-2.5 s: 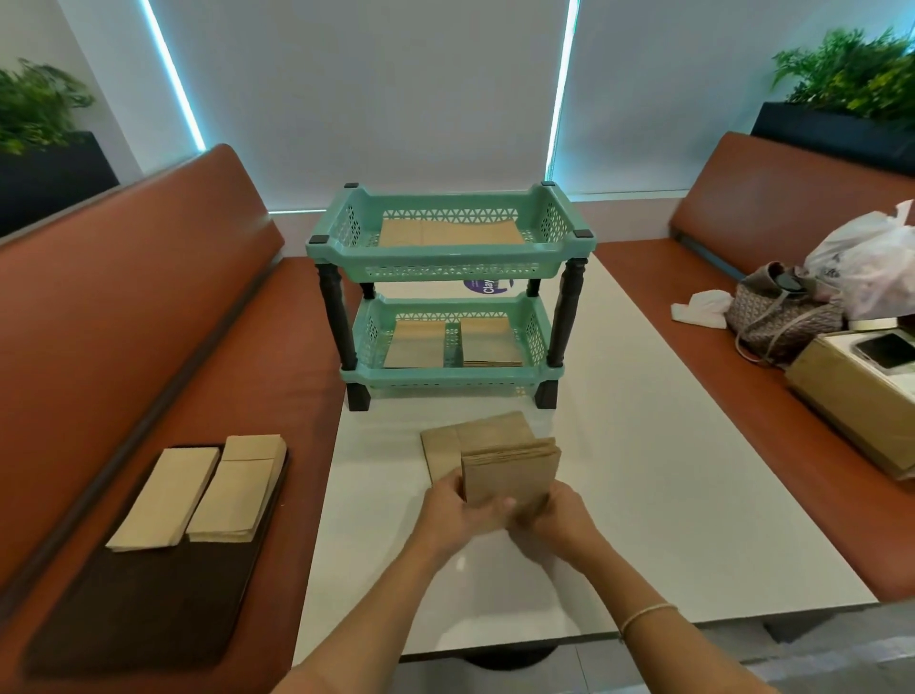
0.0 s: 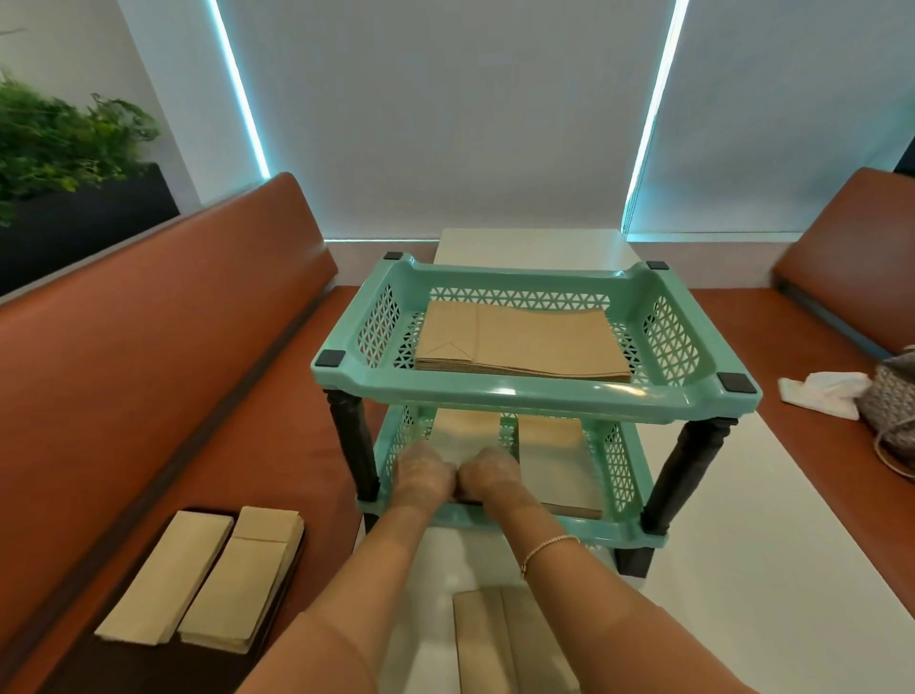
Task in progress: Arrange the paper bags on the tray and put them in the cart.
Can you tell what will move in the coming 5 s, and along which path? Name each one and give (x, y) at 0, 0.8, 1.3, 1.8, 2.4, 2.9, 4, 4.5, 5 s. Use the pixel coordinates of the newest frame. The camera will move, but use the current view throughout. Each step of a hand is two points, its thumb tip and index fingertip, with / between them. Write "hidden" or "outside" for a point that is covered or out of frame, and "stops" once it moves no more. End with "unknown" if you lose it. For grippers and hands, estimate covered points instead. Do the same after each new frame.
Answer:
stack of small brown paper bags: (503, 641) (503, 641) (503, 641) (525, 673) (530, 690) outside (566, 457) stops
left hand: (449, 469)/(435, 469) (427, 464)/(416, 464) (498, 529)/(500, 519) (519, 685)/(483, 587) outside/(479, 612) outside/(509, 646) (546, 433)/(530, 436) (544, 473)/(539, 477) (559, 475)/(552, 478)
right hand: (460, 472)/(469, 479) (473, 467)/(475, 472) (522, 489)/(525, 473) (587, 642)/(595, 618) (605, 671)/(622, 642) outside/(630, 663) (584, 448)/(588, 443) (578, 472)/(581, 472) (570, 465)/(568, 474)

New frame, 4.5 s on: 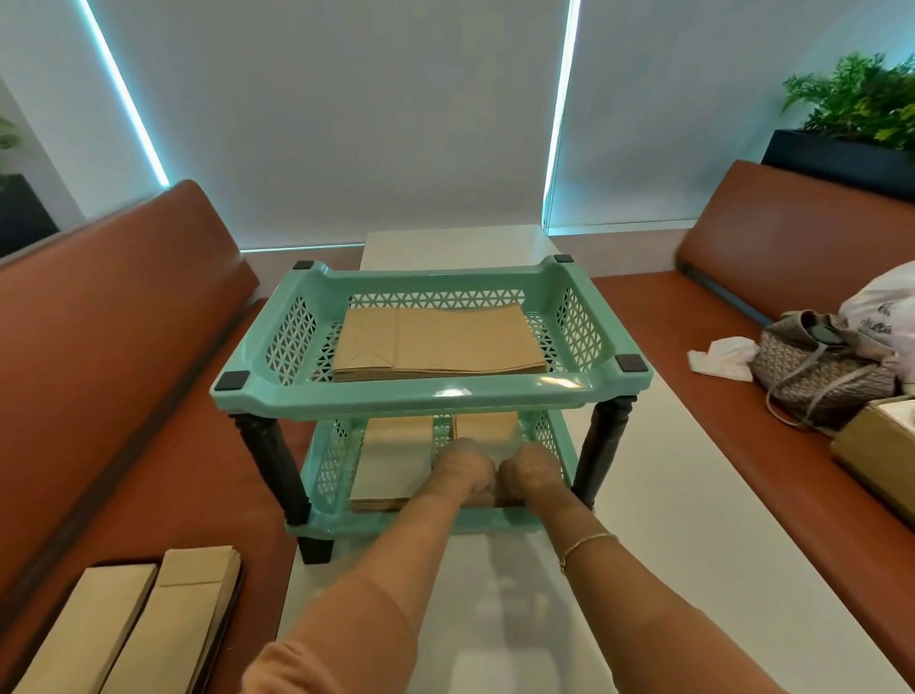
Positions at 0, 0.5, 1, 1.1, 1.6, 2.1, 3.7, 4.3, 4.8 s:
stack of small brown paper bags: (488, 452) (494, 452) (501, 459) (494, 452) (495, 435) (494, 435) (485, 450) (483, 449) (478, 464)
left hand: (478, 468)/(475, 472) (493, 467)/(488, 471) (509, 458)/(501, 458) (503, 447)/(489, 442) (485, 458)/(468, 430) (478, 457)/(468, 443) (458, 457)/(455, 458) (466, 469)/(453, 469) (398, 410)/(383, 411)
right hand: (510, 462)/(515, 462) (503, 456)/(503, 465) (516, 455)/(502, 457) (514, 451)/(510, 450) (499, 447)/(509, 417) (512, 447)/(510, 431) (512, 464)/(510, 466) (510, 471)/(511, 479) (488, 414)/(494, 423)

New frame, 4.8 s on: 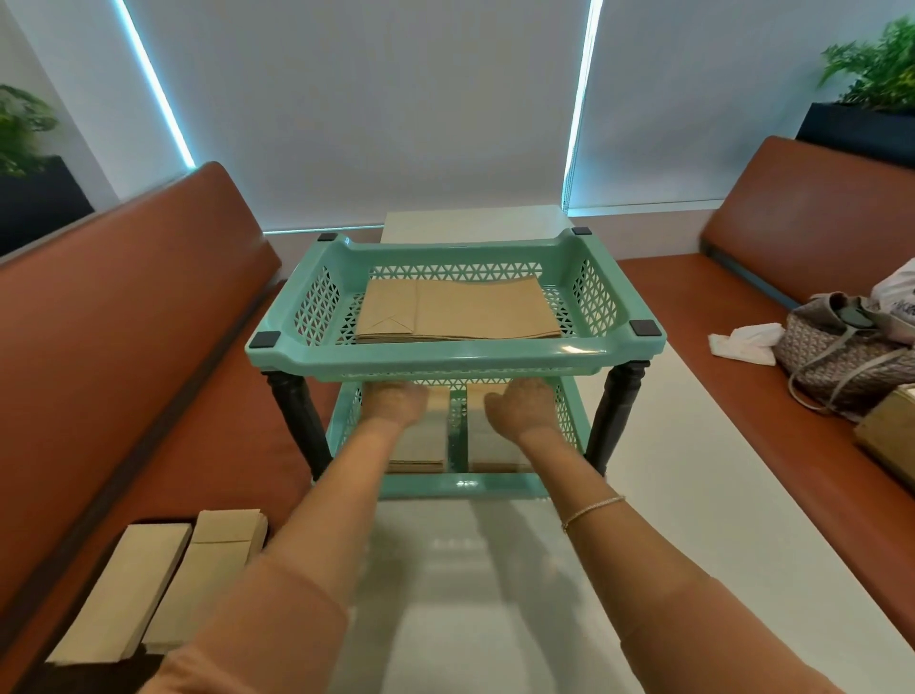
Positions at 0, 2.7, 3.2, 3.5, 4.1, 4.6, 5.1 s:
stack of small brown paper bags: (420, 432) (408, 411) (408, 420) (408, 425) stops
left hand: (417, 379)/(402, 380) (382, 430)/(374, 428) unknown
right hand: (504, 383)/(509, 394) (434, 419)/(436, 408) unknown

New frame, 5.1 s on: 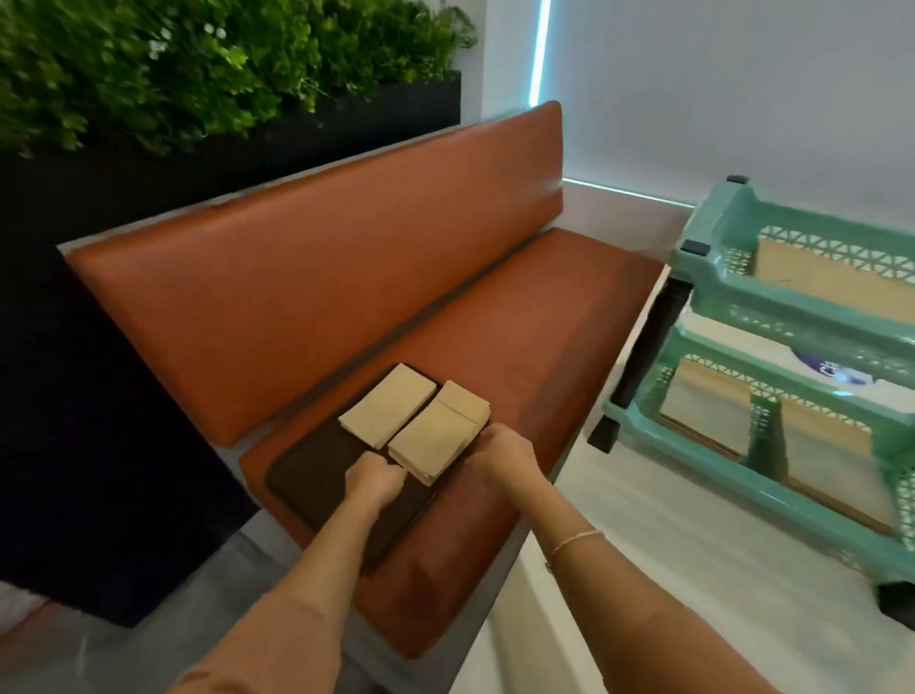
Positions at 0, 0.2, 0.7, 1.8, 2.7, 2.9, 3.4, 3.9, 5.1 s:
stack of large brown paper bags: (439, 431) (439, 431) (440, 428) (443, 421) (670, 573) (768, 631) (741, 609) (790, 619) outside
left hand: (402, 466)/(391, 475) (394, 453)/(375, 457) (431, 428)/(418, 408) (426, 419)/(427, 409) (604, 512)/(581, 463) (702, 612)/(660, 532) (668, 581)/(650, 536) (742, 597)/(652, 495) outside/(765, 658)
right hand: (471, 455)/(478, 438) (453, 432)/(464, 425) (440, 441)/(453, 429) (465, 422)/(506, 407) (740, 600)/(754, 560) (848, 675)/(854, 658) (851, 654)/(886, 655) (903, 685)/outside outside

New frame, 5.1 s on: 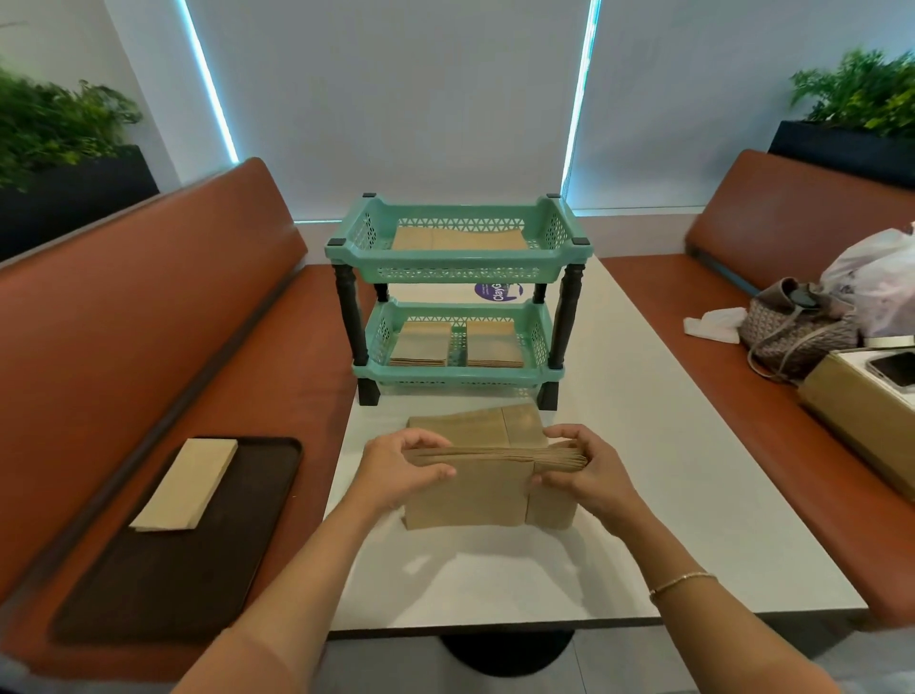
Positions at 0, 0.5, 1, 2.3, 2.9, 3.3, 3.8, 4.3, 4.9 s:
stack of large brown paper bags: (492, 484) (496, 492) (521, 421) (490, 481) (494, 480) (497, 485) (464, 354) (455, 184) (464, 233)
left hand: (457, 470)/(451, 446) (454, 486)/(442, 470) (486, 492)/(460, 433) (451, 483)/(430, 445) (468, 481)/(438, 440) (467, 507)/(448, 464) (412, 355)/(402, 329) (407, 177)/(381, 185) (425, 227)/(402, 229)
right hand: (533, 479)/(539, 436) (537, 475)/(537, 470) (510, 478)/(518, 455) (533, 498)/(537, 465) (529, 486)/(536, 456) (534, 506)/(536, 472) (512, 368)/(519, 336) (512, 182)/(514, 179) (515, 221)/(523, 220)

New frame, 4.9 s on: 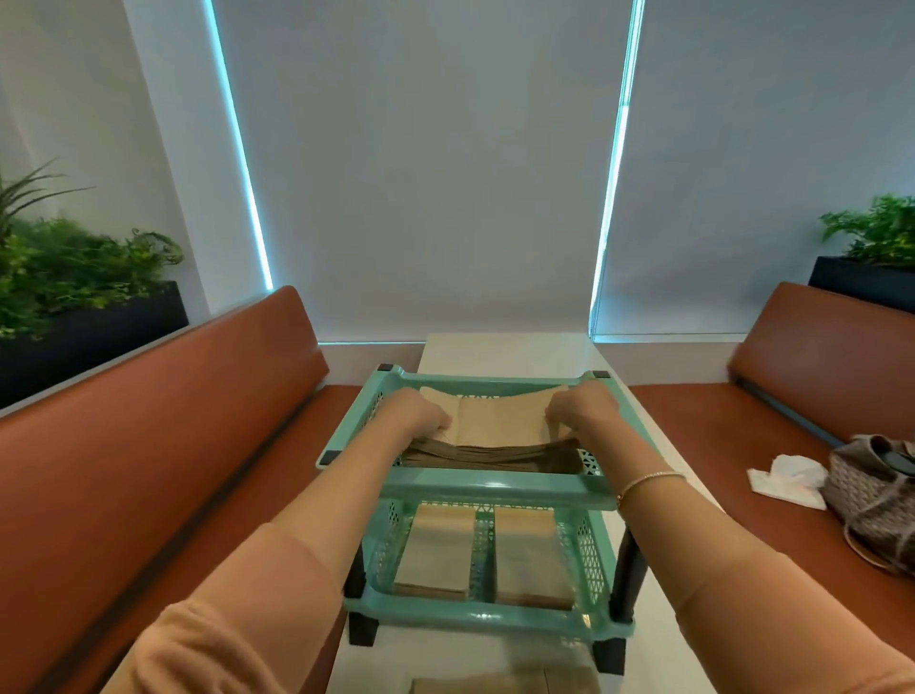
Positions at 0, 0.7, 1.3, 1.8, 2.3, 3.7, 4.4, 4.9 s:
second stack of large brown paper bags: (506, 683) (506, 683) (506, 683) (506, 683) (506, 683) outside outside outside
left hand: (446, 417)/(419, 413) (438, 417)/(421, 420) (434, 419)/(412, 412) (439, 405)/(415, 411) (472, 507)/(462, 501) outside outside outside
right hand: (557, 410)/(567, 405) (534, 427)/(548, 429) (536, 433)/(555, 429) (542, 410)/(548, 420) (538, 497)/(530, 479) outside outside outside

